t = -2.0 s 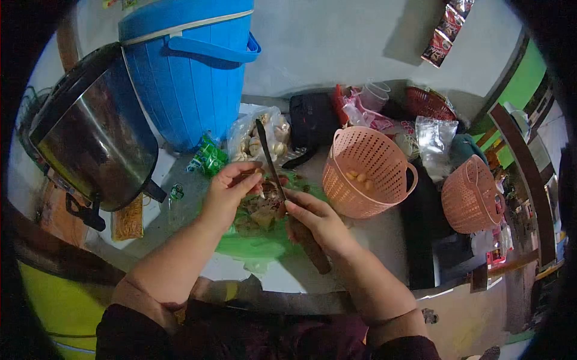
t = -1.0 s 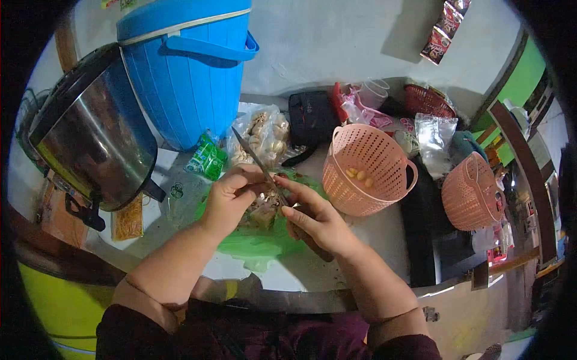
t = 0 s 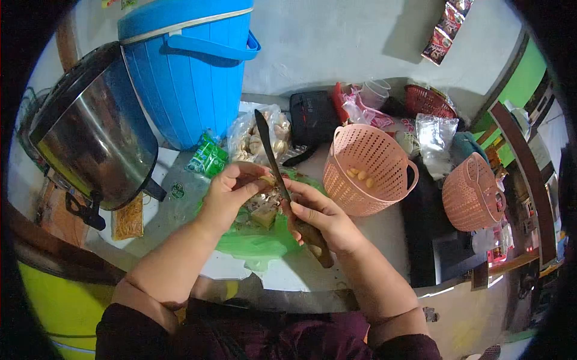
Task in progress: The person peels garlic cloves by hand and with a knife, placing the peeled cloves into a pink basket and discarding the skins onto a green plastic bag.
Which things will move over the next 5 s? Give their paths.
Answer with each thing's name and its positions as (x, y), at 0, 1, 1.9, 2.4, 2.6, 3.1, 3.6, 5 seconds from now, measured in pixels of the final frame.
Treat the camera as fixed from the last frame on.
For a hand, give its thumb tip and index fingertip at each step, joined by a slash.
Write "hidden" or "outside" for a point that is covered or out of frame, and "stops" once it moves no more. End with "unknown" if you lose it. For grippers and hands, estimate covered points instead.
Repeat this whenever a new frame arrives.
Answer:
large knife with wooden handle: (284, 191) (284, 194) (287, 191) (286, 192) (277, 195) (272, 196) (273, 196) (278, 198)
right hand: (294, 207)/(282, 182) (296, 211)/(281, 185) (301, 207)/(284, 185) (295, 208)/(286, 179) (289, 218)/(281, 182) (286, 221)/(279, 186) (287, 220)/(278, 186) (290, 222)/(277, 187)

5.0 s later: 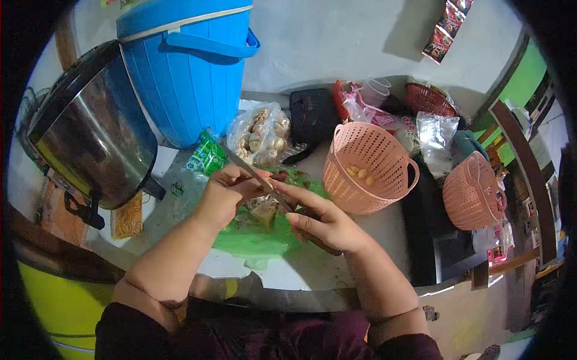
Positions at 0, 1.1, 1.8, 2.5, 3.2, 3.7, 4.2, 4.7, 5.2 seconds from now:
large knife with wooden handle: (278, 196) (275, 195) (277, 191) (284, 189) (291, 185) (275, 197) (294, 184) (283, 192) (282, 193)
left hand: (257, 184)/(259, 177) (256, 183)/(258, 174) (258, 183)/(262, 176) (258, 183)/(268, 171) (265, 188)/(270, 173) (263, 194)/(265, 178) (265, 188)/(268, 175) (263, 194)/(268, 178) (261, 199)/(266, 186)
right hand: (290, 221)/(277, 185) (289, 221)/(278, 182) (292, 216)/(278, 187) (292, 205)/(285, 175) (300, 203)/(288, 175) (288, 220)/(276, 182) (301, 201)/(292, 173) (291, 208)/(281, 179) (291, 209)/(280, 182)

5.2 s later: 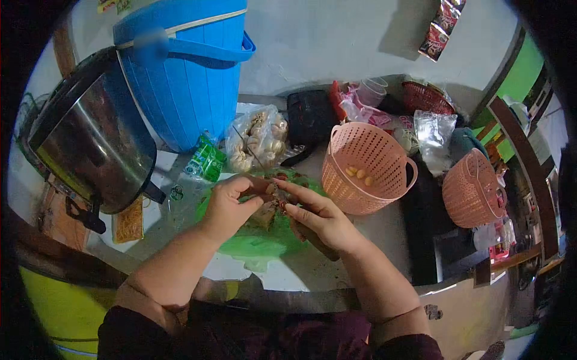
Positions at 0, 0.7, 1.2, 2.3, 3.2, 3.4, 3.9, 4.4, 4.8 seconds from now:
large knife with wooden handle: (279, 194) (285, 194) (294, 187) (290, 188) (289, 187) (289, 187) (287, 180) (269, 193) (274, 190)
garlic clove: (270, 188) (263, 177) (261, 175) (257, 176) (250, 169) (249, 170) (262, 178) (266, 185) (269, 188)
left hand: (260, 201)/(264, 189) (262, 184)/(266, 176) (259, 183)/(262, 177) (253, 185)/(260, 182) (246, 177)/(254, 173) (245, 177)/(254, 173) (259, 185)/(265, 179) (264, 198)/(268, 186) (263, 199)/(264, 191)
right hand: (289, 211)/(278, 184) (296, 200)/(281, 201) (311, 184)/(285, 193) (308, 186)/(277, 205) (307, 187)/(281, 207) (307, 186)/(280, 207) (296, 199)/(286, 182) (283, 216)/(279, 181) (285, 212)/(279, 183)

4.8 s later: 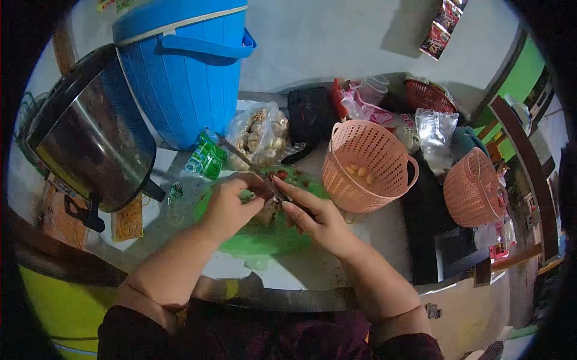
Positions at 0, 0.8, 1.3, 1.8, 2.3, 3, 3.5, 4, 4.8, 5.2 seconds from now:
large knife with wooden handle: (274, 188) (269, 190) (271, 189) (293, 177) (286, 183) (285, 185) (265, 192) stops
garlic clove: (270, 186) hidden hidden (266, 175) (257, 167) (257, 169) (264, 177) stops
left hand: (263, 197)/(264, 189) (264, 198)/(270, 182) (266, 197)/(272, 185) (263, 184)/(269, 174) (251, 172)/(259, 166) (251, 174)/(258, 166) (253, 184)/(255, 175) (252, 179)/(265, 179) (253, 179)/(264, 178) (252, 184)/(265, 178)
right hand: (285, 210)/(279, 181) (285, 212)/(281, 183) (290, 204)/(287, 175) (298, 193)/(291, 175) (294, 198)/(287, 184) (295, 196)/(284, 181) (282, 216)/(279, 177) (283, 218)/(275, 183) stops

